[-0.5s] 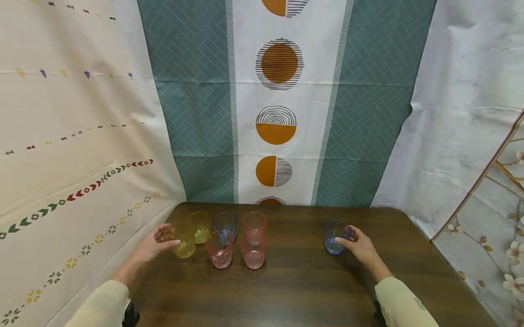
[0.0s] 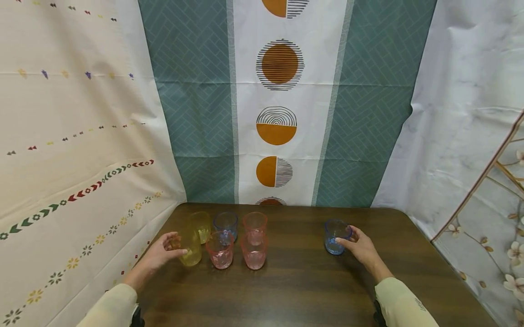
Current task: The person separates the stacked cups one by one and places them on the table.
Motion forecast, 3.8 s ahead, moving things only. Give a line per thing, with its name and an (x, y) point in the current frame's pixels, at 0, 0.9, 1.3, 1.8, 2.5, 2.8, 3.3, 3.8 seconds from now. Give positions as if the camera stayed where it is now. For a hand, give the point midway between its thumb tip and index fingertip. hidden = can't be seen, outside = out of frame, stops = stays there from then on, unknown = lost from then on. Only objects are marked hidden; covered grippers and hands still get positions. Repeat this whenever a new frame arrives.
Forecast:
blue translucent cup: (334, 237) (333, 237) (324, 237) (313, 238) (299, 244) (295, 246) (290, 250) (287, 252)

